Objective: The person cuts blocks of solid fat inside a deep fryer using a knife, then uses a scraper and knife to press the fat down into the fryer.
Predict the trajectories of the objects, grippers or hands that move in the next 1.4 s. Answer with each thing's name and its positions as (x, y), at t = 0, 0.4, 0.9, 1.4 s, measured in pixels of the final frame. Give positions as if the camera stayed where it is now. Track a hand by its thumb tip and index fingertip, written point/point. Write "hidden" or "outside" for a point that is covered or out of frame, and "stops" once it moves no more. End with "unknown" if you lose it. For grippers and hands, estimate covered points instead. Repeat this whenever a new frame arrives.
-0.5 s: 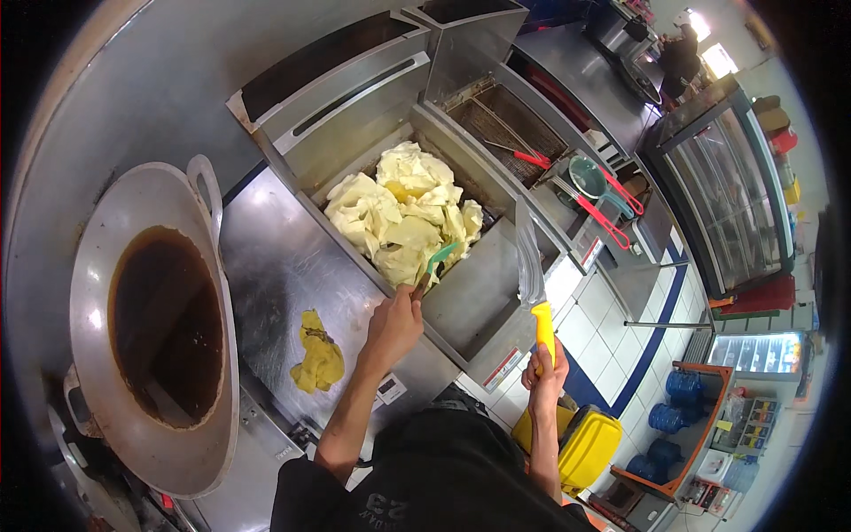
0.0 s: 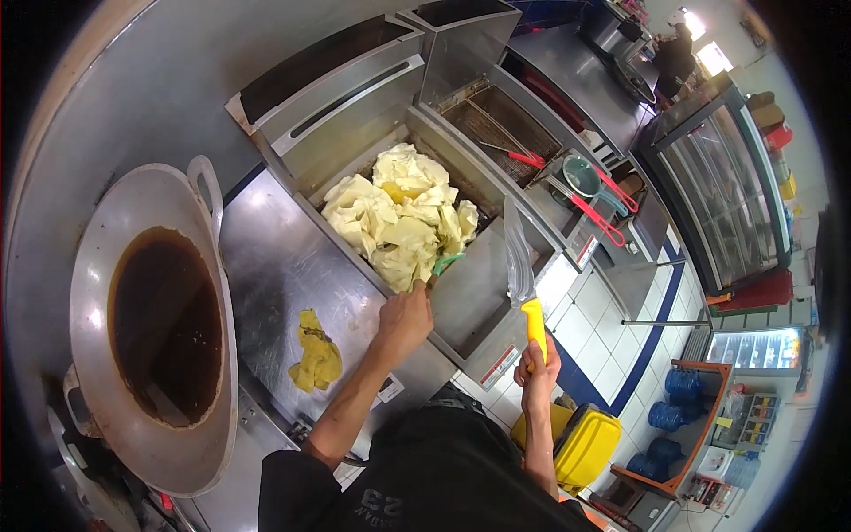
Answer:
green scraper: (441, 267) (450, 266) (460, 248) (460, 237)
left hand: (427, 301)/(421, 293) (435, 298)/(429, 293) (453, 269)/(447, 265) (445, 263)/(444, 253)

